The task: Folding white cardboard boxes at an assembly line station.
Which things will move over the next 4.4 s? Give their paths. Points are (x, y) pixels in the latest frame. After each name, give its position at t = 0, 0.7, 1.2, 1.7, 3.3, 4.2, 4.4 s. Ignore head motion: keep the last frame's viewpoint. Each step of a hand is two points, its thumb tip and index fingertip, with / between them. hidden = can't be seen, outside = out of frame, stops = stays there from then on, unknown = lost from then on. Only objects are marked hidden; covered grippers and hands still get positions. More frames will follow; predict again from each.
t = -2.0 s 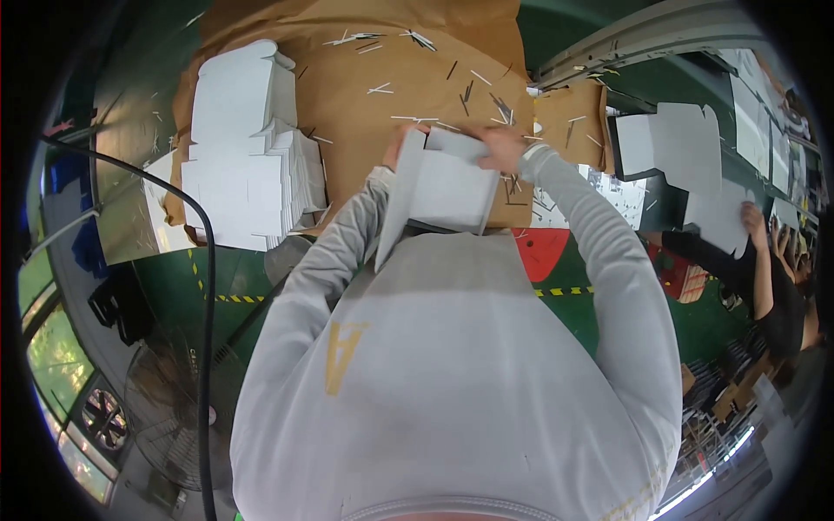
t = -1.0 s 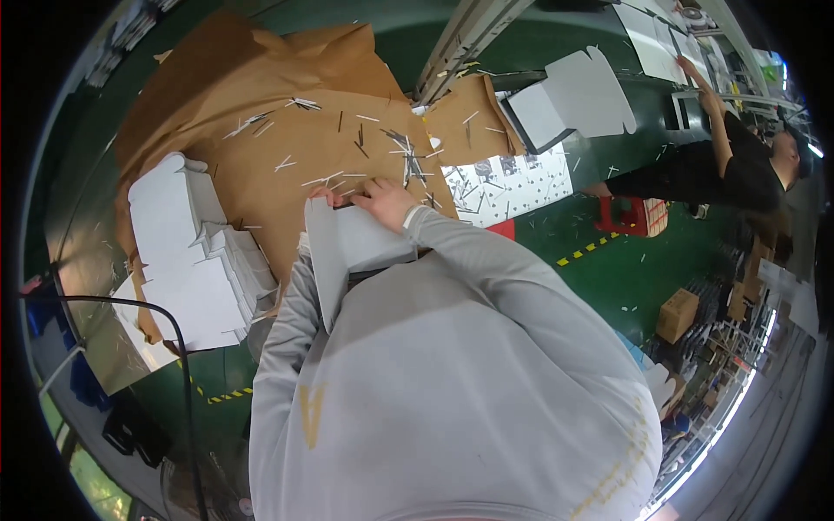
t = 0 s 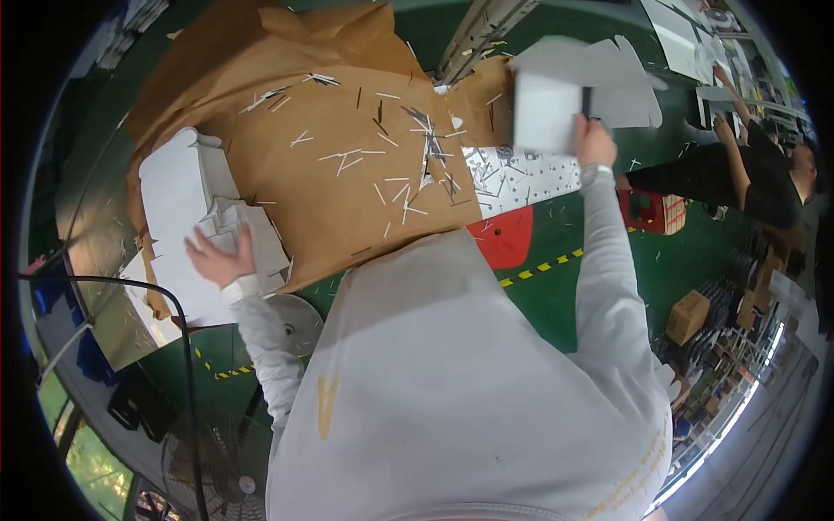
white cardboard box: (550, 104) (561, 60) stops
white cardboard box: (186, 228) (272, 184) (396, 128) (394, 180) (398, 193) (389, 213) (392, 192)
left hand: (249, 227)/(206, 223) (293, 265)/(263, 253) (298, 232)/(283, 219) (351, 203)/(329, 185) (346, 166)/(347, 133) (371, 177)/(372, 159) (348, 167)/(348, 156)
right hand: (572, 118)/(582, 126) (338, 213)/(322, 200) (413, 213)/(412, 191) (426, 215)/(433, 209) (411, 151)/(405, 146) (395, 150)/(393, 144) (413, 140)/(407, 128)

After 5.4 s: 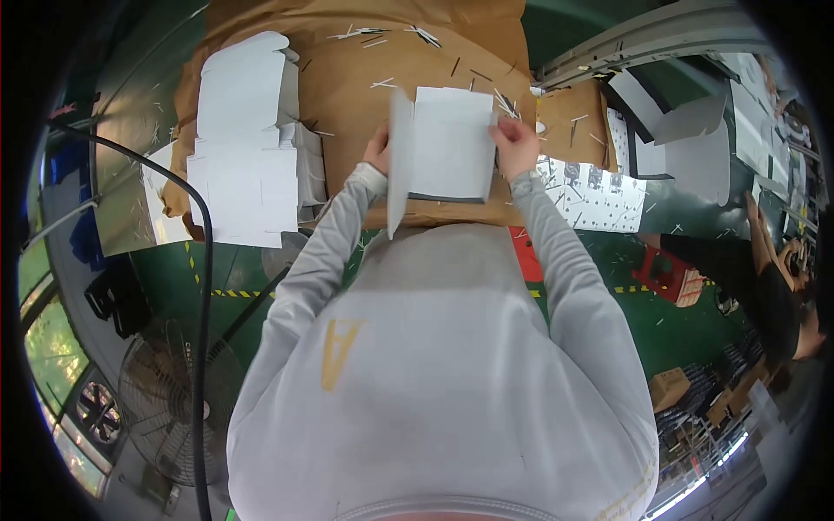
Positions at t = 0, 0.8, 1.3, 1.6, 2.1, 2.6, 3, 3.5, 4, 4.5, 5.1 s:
white cardboard box: (446, 150) (447, 177) (436, 191) (438, 188) (435, 189) (418, 201) (429, 197) (432, 192) (434, 194) (421, 199) (637, 153)
left hand: (392, 137)/(397, 132) (413, 133)/(422, 132) (407, 125)/(419, 133) (407, 123)/(415, 138) (406, 125)/(423, 146) (398, 137)/(401, 148) (395, 133)/(397, 147) (393, 132)/(398, 142) (397, 130)/(400, 143) (391, 130)/(395, 142) (297, 194)/(255, 169)
right hand: (493, 129)/(503, 119) (482, 152)/(480, 115) (462, 159)/(456, 153) (494, 158)/(503, 156) (463, 160)/(467, 153) (435, 170)/(431, 155) (445, 168)/(436, 157) (471, 169)/(467, 152) (470, 174)/(472, 147) (446, 159)/(450, 152) (640, 170)/(653, 177)

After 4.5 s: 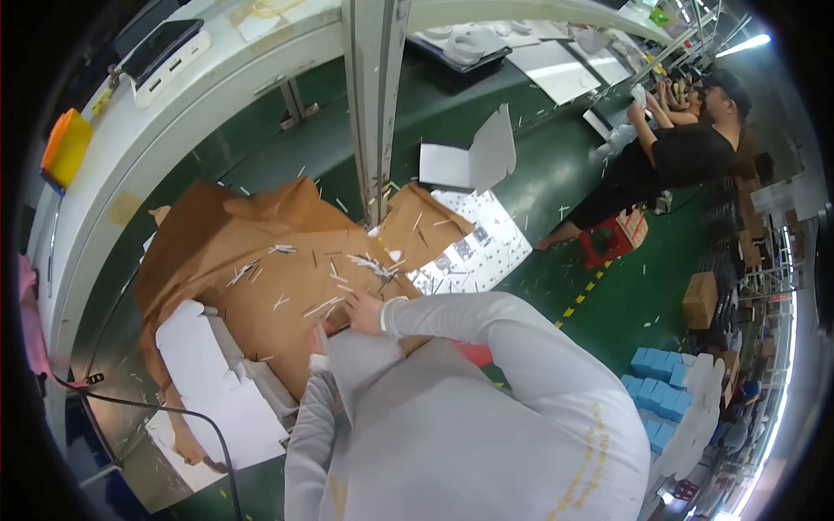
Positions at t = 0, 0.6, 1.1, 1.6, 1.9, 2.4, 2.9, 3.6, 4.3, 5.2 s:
white cardboard box: (360, 361) (483, 204) (471, 202) stops
white cardboard box: (212, 384) (209, 372) (288, 332) (320, 300) (326, 316) (347, 325) (363, 330) (368, 332) (375, 332) (304, 310)
left hand: (318, 322)/(326, 330) (277, 402)/(236, 395) (354, 389)/(333, 366) (277, 387)/(266, 372) (296, 382)/(284, 367) (355, 335)/(345, 321) (344, 319)/(338, 302) (342, 309)/(330, 283) (357, 303)/(357, 291) (311, 354)/(311, 367)
right hand: (361, 322)/(361, 315) (501, 211)/(515, 204) (322, 346)/(322, 348) (389, 329)/(385, 340) (392, 343)/(390, 329) (428, 332)/(403, 302) (426, 299)/(414, 293) (386, 278)/(383, 278) (391, 283)/(387, 279) (413, 332)/(412, 334)

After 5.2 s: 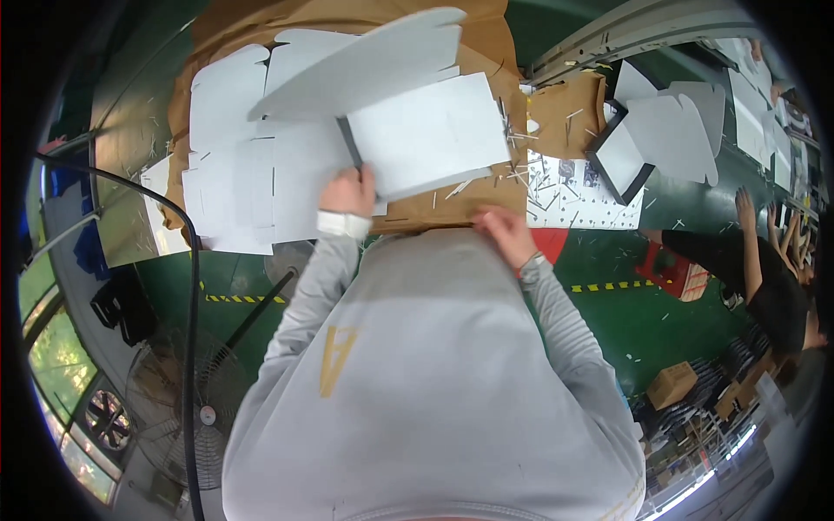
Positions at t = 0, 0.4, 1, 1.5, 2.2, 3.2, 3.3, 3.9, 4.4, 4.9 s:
white cardboard box: (417, 124) (443, 155) (459, 168) (461, 184) (456, 185) (448, 199) stops
left hand: (369, 169)/(359, 182) (312, 187)/(328, 198) (417, 128)/(429, 133) (432, 137)/(441, 148) (435, 142)/(438, 141) (431, 130)/(436, 127) (433, 130)/(439, 127) (432, 129)/(442, 134) (427, 129)/(435, 127) (429, 135)/(439, 137)
right hand: (491, 212)/(485, 212) (497, 179)/(494, 173) (507, 169)/(517, 151) (515, 176)/(516, 164) (505, 173)/(503, 167) (495, 180)/(481, 159) (494, 177)/(483, 157) (483, 167)/(474, 148) (463, 158)/(455, 145) (489, 172)/(482, 160)

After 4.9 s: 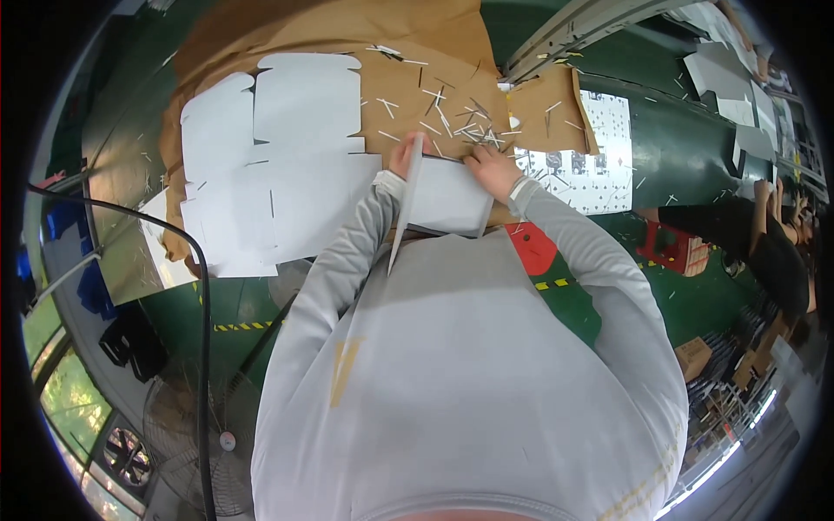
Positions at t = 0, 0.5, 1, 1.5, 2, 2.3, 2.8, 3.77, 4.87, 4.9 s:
white cardboard box: (443, 198) (436, 199) (661, 144) (684, 149) stops
white cardboard box: (309, 154) (309, 154) (315, 153) (422, 92) (481, 130) (497, 126) (439, 163) (447, 180) (445, 190) (446, 191)
left hand: (417, 142)/(427, 143) (403, 152)/(407, 157) (257, 192)/(221, 205) (276, 172)/(277, 165) (293, 159)/(279, 135) (339, 172)/(331, 148) (396, 178)/(386, 160) (408, 144)/(408, 123) (432, 148)/(437, 137) (430, 148)/(436, 137)
right hand: (479, 171)/(471, 160) (479, 178)/(471, 168) (642, 182)/(656, 187) (466, 174)/(466, 141) (479, 215)/(475, 186) (483, 194)/(487, 188) (473, 204)/(478, 183) (481, 130)/(467, 138) (479, 139)/(471, 136) (478, 139)/(470, 136)

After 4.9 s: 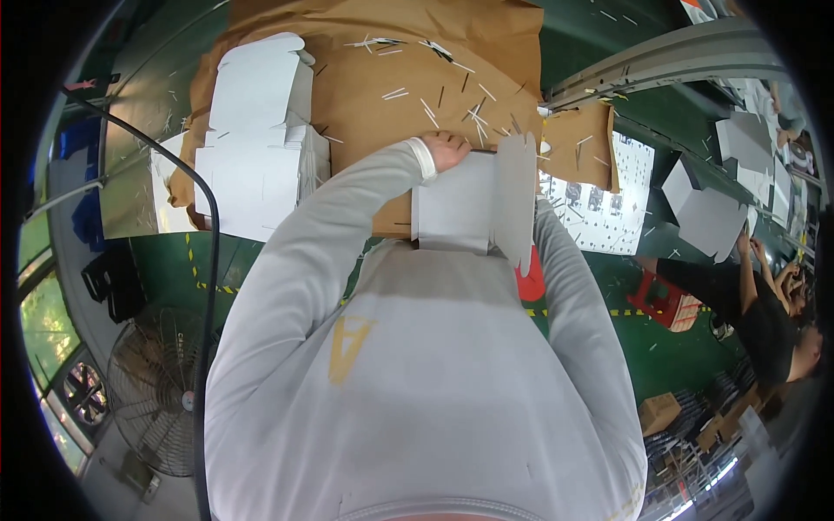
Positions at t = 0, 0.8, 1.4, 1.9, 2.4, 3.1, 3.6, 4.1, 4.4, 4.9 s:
white cardboard box: (464, 199) (459, 144) (449, 184) (447, 186) (414, 194) (412, 193) (535, 185) hidden hidden hidden
white cardboard box: (252, 137) (252, 137) (252, 137) (252, 137) (252, 137) (252, 137) (252, 137) (324, 131) (424, 148) (479, 170)
left hand: (457, 155)/(465, 145) (390, 216)/(391, 211) (424, 145)/(432, 142) (428, 152)/(436, 158) (430, 150)/(439, 148) (452, 157)/(457, 151) (374, 155)/(350, 124) (374, 209)/(359, 180) (364, 206)/(342, 180) (358, 184)/(352, 171)
right hand: (505, 157)/(497, 152) (497, 190)/(498, 207) (500, 177)/(499, 166) (483, 181)/(493, 151) (457, 186)/(454, 164) (435, 168)/(440, 162) (565, 196)/(569, 193) (479, 175)/(474, 163) (462, 182)/(456, 174) (480, 220)/(489, 204)

